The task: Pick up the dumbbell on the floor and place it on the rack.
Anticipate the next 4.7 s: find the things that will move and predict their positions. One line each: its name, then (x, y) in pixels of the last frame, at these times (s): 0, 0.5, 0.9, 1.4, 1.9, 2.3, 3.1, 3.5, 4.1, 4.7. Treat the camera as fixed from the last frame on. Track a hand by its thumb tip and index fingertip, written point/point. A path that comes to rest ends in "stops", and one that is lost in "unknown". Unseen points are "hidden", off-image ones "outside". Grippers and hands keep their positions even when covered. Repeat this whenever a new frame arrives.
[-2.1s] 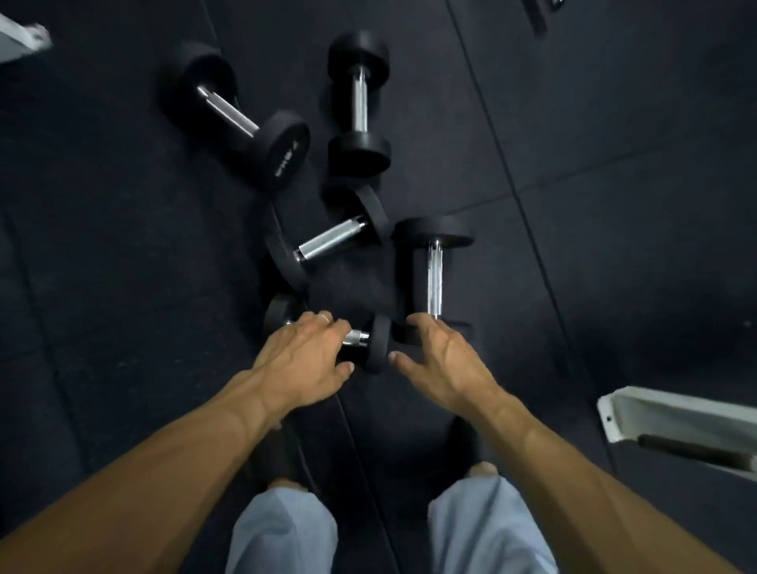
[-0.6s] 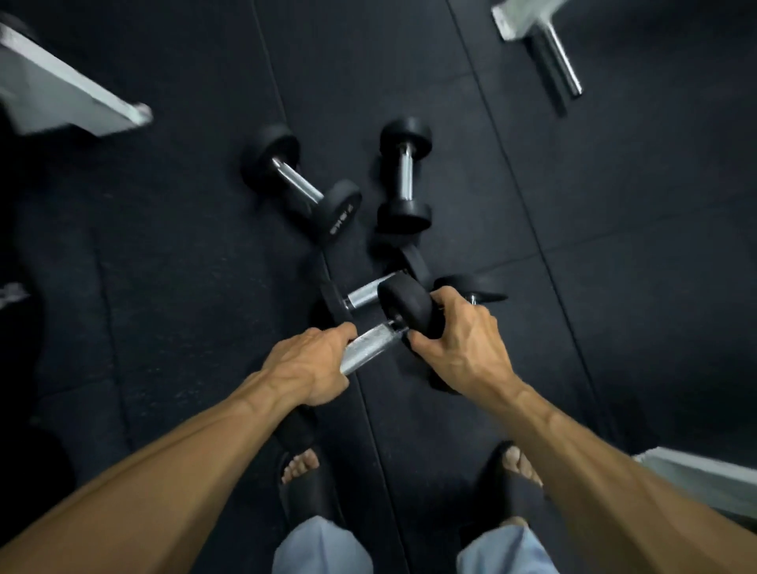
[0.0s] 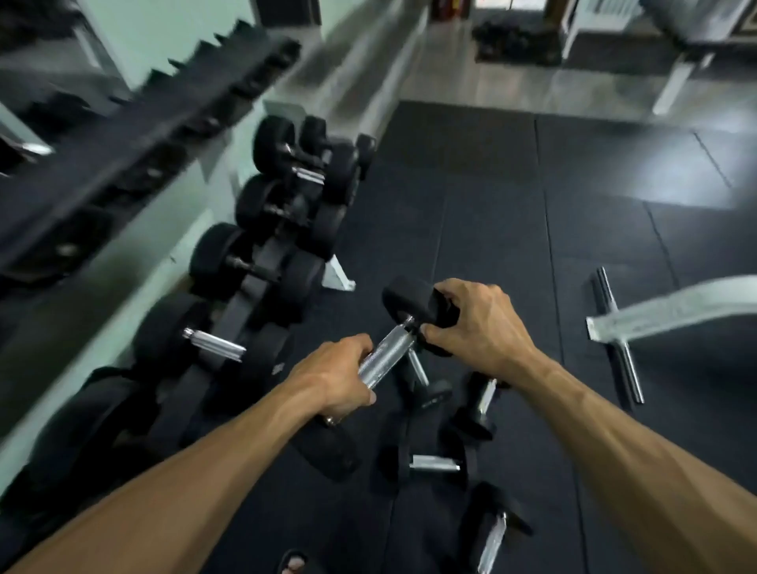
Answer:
small black dumbbell with chrome handle: (376, 367) (148, 171) (38, 171) outside (22, 219) (14, 215) (32, 228) stops
left hand: (374, 395)/(374, 358) (154, 205)/(148, 158) (58, 188)/(30, 165) (20, 187)/outside (31, 198)/outside (14, 199)/outside (62, 206)/(58, 190) (348, 326)/(340, 299) (536, 529)/(517, 498) (500, 562)/(490, 535)
right hand: (426, 326)/(429, 309) (166, 83)/(163, 65) (6, 71)/outside outside outside outside (100, 160)/(111, 127) (390, 283)/(402, 245) (576, 495)/(578, 460) (507, 523)/(519, 499)

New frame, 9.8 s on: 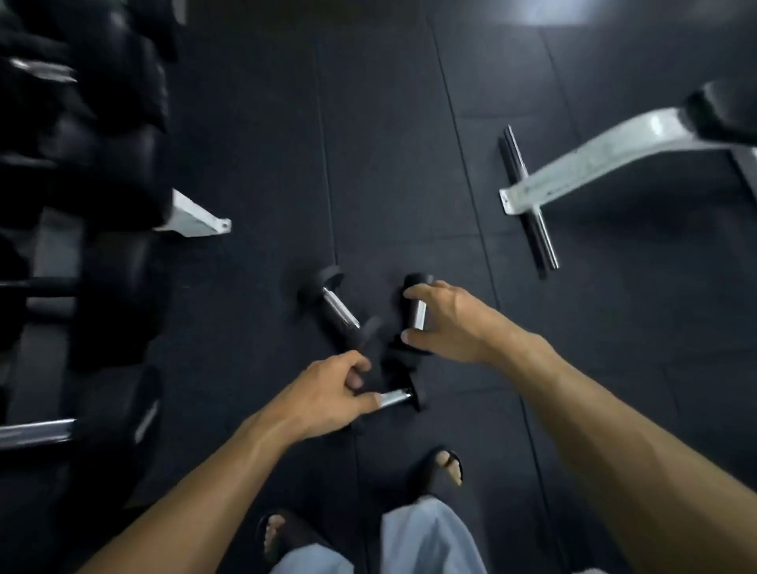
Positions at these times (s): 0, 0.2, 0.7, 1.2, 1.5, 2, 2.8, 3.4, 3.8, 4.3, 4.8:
small black dumbbell with chrome handle: (384, 399) (384, 399) (384, 399) (385, 399) (391, 396) (389, 315) outside outside outside outside outside
left hand: (385, 400)/(375, 370) (391, 408)/(384, 391) (381, 404)/(378, 387) (372, 416)/(383, 395) (381, 418)/(391, 394) (391, 354)/(387, 304) outside outside outside outside outside
right hand: (401, 333)/(405, 286) (433, 377)/(437, 348) (418, 407)/(429, 388) (407, 393)/(416, 377) (417, 384)/(421, 363) (429, 281)/(421, 251) outside outside outside outside unknown

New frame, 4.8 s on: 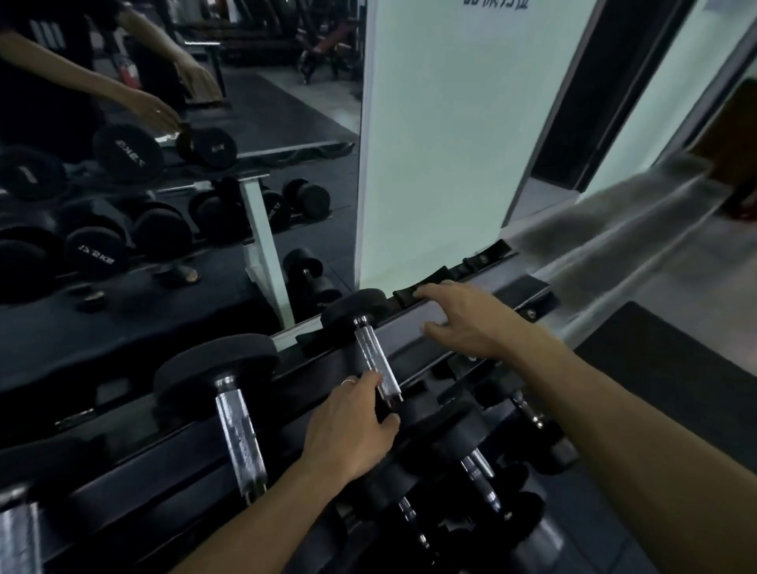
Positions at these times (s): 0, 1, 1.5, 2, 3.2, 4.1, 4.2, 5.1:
black 7.5 kg dumbbell with chrome handle: outside outside outside outside outside (653, 544) (615, 463) (463, 301)
left hand: (401, 406)/(386, 372) outside outside outside outside outside/(638, 529) (616, 528)/(602, 451) (488, 320)/(465, 306)
right hand: (423, 323)/(414, 288) outside outside outside outside (738, 495)/(732, 465) (681, 413)/(675, 387) (464, 269)/(457, 256)

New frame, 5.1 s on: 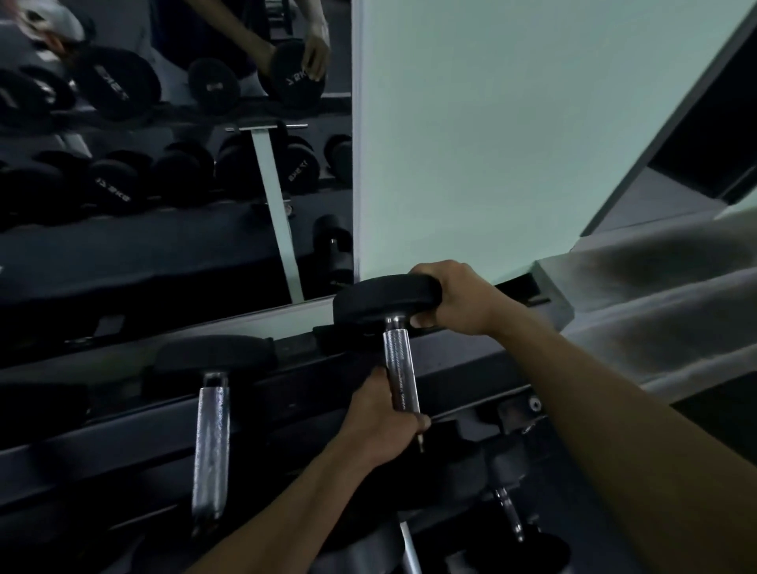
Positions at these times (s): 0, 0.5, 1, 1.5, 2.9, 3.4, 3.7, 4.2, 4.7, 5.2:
left hand: (428, 421)/(406, 384) (406, 413)/(388, 371) outside/(284, 511) outside outside outside outside unknown
right hand: (421, 325)/(413, 302) (409, 325)/(411, 281) (338, 513)/(387, 407) outside outside outside outside unknown

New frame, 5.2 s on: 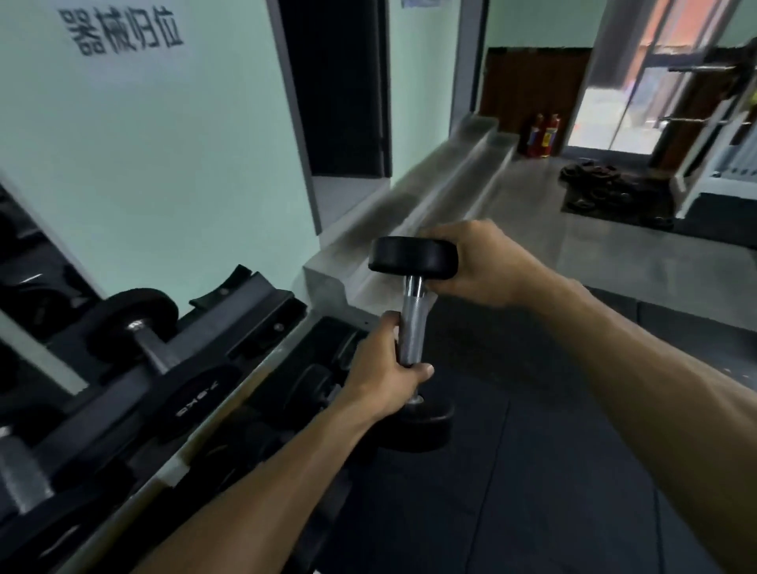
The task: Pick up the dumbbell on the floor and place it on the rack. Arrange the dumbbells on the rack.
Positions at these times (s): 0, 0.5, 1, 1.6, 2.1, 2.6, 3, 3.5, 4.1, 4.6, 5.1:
small black dumbbell with chrome handle: (412, 331) (311, 282) (255, 285) (252, 286) (249, 290) (249, 289) (247, 284) (234, 278) stops
left hand: (430, 364)/(413, 329) (330, 296)/(312, 282) (275, 289)/(256, 288) (276, 280)/(268, 292) (285, 314)/(265, 304) (288, 312)/(269, 303) (279, 310)/(247, 296) (223, 361)/(143, 387) (230, 359)/(149, 383) (228, 356)/(152, 384) (204, 369)/(124, 395)
right hand: (426, 283)/(415, 257) (306, 245)/(297, 237) (247, 257)/(233, 254) (234, 265)/(224, 248) (233, 261)/(223, 256) (231, 263)/(219, 253) (233, 264)/(221, 245) (167, 300)/(154, 276) (141, 307)/(125, 295) (135, 309)/(120, 300) (117, 319)/(124, 310)

